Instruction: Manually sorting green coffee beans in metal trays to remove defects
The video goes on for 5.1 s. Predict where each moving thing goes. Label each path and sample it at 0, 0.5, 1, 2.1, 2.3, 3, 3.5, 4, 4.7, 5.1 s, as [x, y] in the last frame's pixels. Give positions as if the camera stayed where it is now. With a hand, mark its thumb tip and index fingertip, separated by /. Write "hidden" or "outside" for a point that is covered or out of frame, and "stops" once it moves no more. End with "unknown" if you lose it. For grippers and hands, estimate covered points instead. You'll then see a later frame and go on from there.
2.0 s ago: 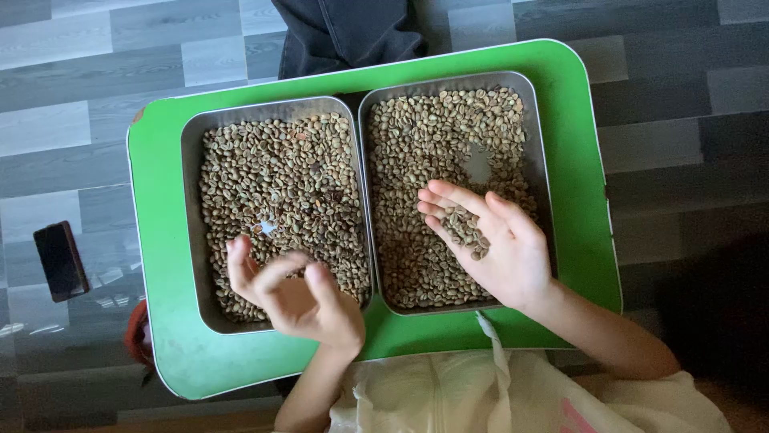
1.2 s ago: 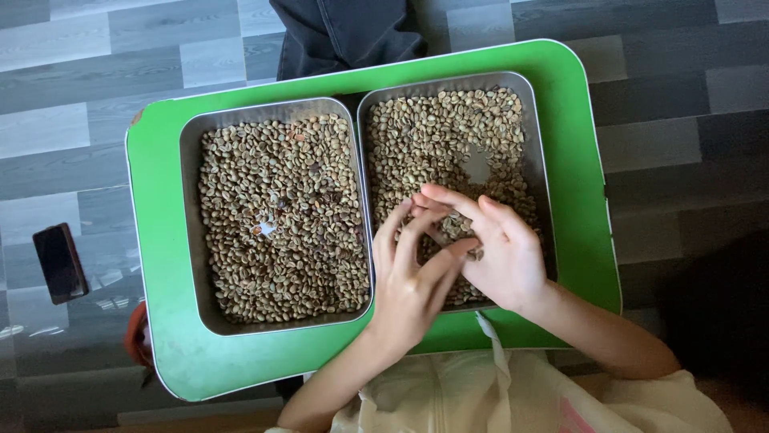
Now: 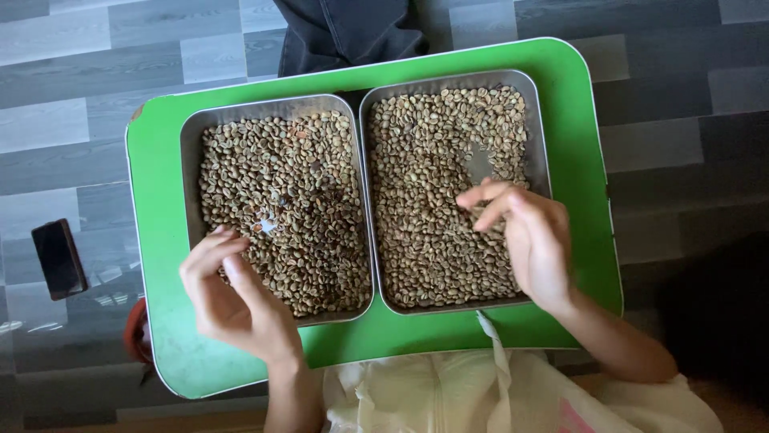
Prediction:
handful of green coffee beans: hidden hidden hidden hidden hidden hidden hidden hidden [484, 240] [460, 262]
left hand: [227, 256]/[239, 244] [331, 255]/[356, 234] [331, 242]/[366, 221] [395, 249]/[407, 244] [410, 272]/[416, 252] [327, 235]/[300, 206] [397, 272]/[401, 251] [397, 261]/[398, 211] [428, 246]/[465, 223] [430, 248]/[466, 232]
right hand: [514, 199]/[483, 229] [447, 277]/[436, 278] [469, 242]/[444, 220] [441, 271]/[430, 254] [461, 255]/[438, 248] [441, 245]/[426, 220] [446, 283]/[429, 248] [424, 289]/[426, 265] [483, 204]/[464, 238] [481, 215]/[456, 246]

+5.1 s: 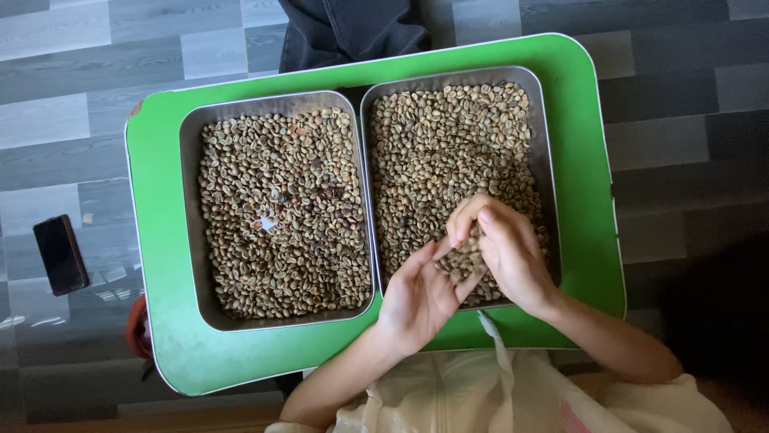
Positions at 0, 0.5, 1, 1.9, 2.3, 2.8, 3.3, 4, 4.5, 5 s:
handful of green coffee beans: [461, 259] [444, 255] [432, 246] [458, 225] [432, 249] [434, 247] [431, 252] [438, 254] [439, 255] [440, 249]
left hand: [432, 244]/[468, 228] [417, 237]/[443, 226] [406, 234]/[443, 208] [423, 255]/[443, 219] [403, 238]/[430, 226] [406, 234]/[442, 213] [406, 235]/[444, 210] [412, 240]/[440, 224] [416, 237]/[449, 222] [415, 239]/[454, 210]
right hand: [483, 211]/[457, 242] [474, 232]/[446, 246] [457, 268]/[445, 266] [381, 270]/[359, 257] [430, 268]/[414, 235] [445, 226]/[440, 223] [456, 256]/[445, 251] [452, 241]/[443, 232] [447, 236]/[448, 234] [533, 146]/[522, 122]

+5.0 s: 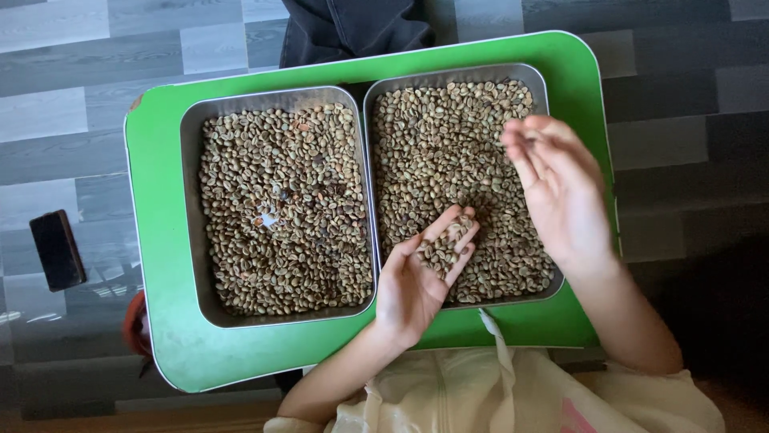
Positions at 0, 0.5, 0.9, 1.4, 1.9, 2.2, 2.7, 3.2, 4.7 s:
handful of green coffee beans: [443, 247] [436, 251] [423, 247] [423, 245] hidden hidden hidden hidden hidden
handful of green coffee beans: hidden hidden hidden hidden hidden hidden hidden [503, 235] [438, 248]
left hand: [418, 237]/[458, 208] [414, 234]/[450, 208] [401, 232]/[435, 204] [405, 237]/[436, 214] [420, 263]/[422, 206] [408, 258]/[406, 204] [419, 254]/[419, 202] [432, 243]/[470, 216] [418, 231]/[457, 210]
right hand: [539, 144]/[528, 120] [447, 217]/[417, 169] [445, 255]/[435, 246] [440, 247]/[437, 238] [465, 235]/[438, 214] [437, 272]/[439, 255] [440, 274]/[439, 261] [498, 202]/[498, 249] [464, 251]/[446, 253]

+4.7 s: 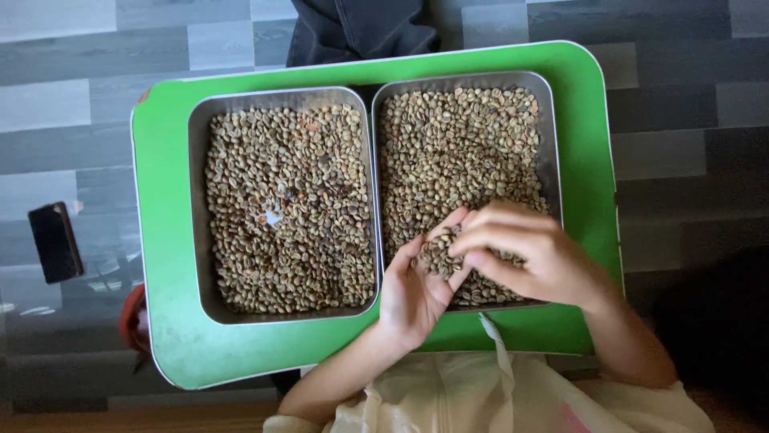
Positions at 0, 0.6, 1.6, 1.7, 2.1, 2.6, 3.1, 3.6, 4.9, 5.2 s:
handful of green coffee beans: [441, 251] [436, 247] [435, 244] [435, 244] [438, 254] [440, 256] [444, 249] [434, 244] [418, 240] [425, 241]
left hand: [422, 234]/[461, 215] [413, 234]/[452, 205] [419, 236]/[442, 200] [417, 234]/[444, 200] [410, 233]/[452, 205] [414, 234]/[457, 208] [416, 236]/[458, 208] [411, 237]/[443, 204] [400, 241]/[420, 198] [407, 238]/[430, 201]
right hand: [469, 256]/[451, 257] [463, 261]/[451, 256] [454, 252]/[448, 249] [453, 253]/[445, 249] [447, 254]/[427, 244] [446, 253]/[432, 244] [486, 209]/[480, 210] [483, 209]/[482, 205] [494, 212]/[476, 202] [495, 250]/[495, 249]

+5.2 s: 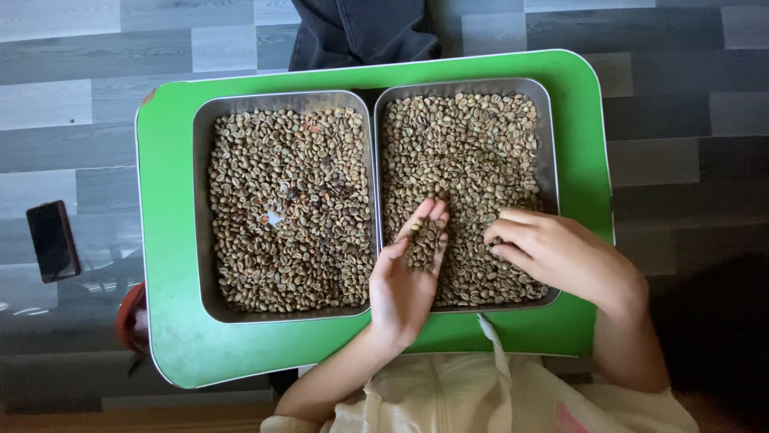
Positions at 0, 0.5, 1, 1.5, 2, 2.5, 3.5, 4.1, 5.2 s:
handful of green coffee beans: [424, 243] [426, 243] [438, 248] [431, 260] [430, 250] hidden hidden hidden hidden
left hand: [407, 240]/[429, 204] [402, 240]/[432, 202] [417, 243]/[443, 208] [424, 242]/[430, 216] [403, 244]/[425, 195] [389, 256]/[401, 195] [402, 262]/[409, 212] [412, 248]/[425, 198] [421, 249]/[433, 255]
right hand: [493, 252]/[493, 252] [487, 248]/[478, 235] [457, 227]/[452, 220] [382, 189]/[358, 164] [483, 253]/[460, 246] [477, 281]/[460, 284] [453, 290]/[428, 257] [471, 218]/[439, 204] [436, 266]/[427, 270]

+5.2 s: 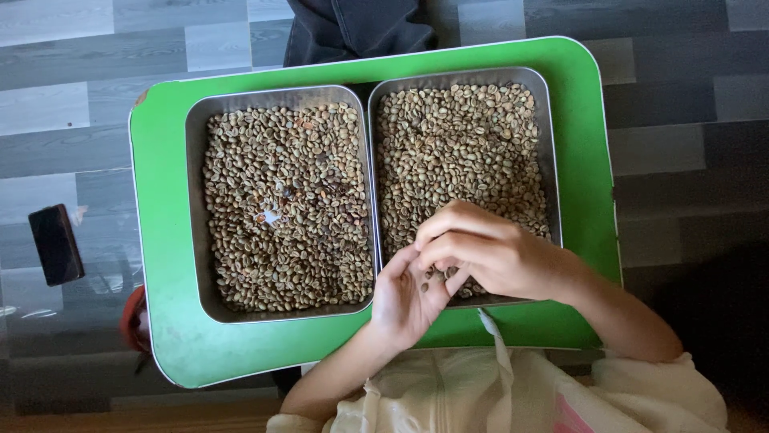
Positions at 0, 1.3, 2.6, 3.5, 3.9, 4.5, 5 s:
handful of green coffee beans: [437, 274] [429, 263] [423, 238] [446, 268] [445, 263] [437, 266] [445, 264]
handful of green coffee beans: hidden hidden hidden [490, 223] [478, 230] [452, 243] hidden
left hand: [419, 246]/[431, 252] [415, 239]/[428, 240] [412, 244]/[414, 196] [431, 242]/[464, 233] [432, 243]/[458, 235] [423, 242]/[443, 238] [414, 245]/[434, 240]
right hand: [433, 263]/[424, 268] [449, 266]/[431, 271] [439, 200]/[437, 175] [488, 180]/[480, 224] [490, 188]/[469, 223] [464, 228]/[437, 250] [425, 262]/[416, 272]

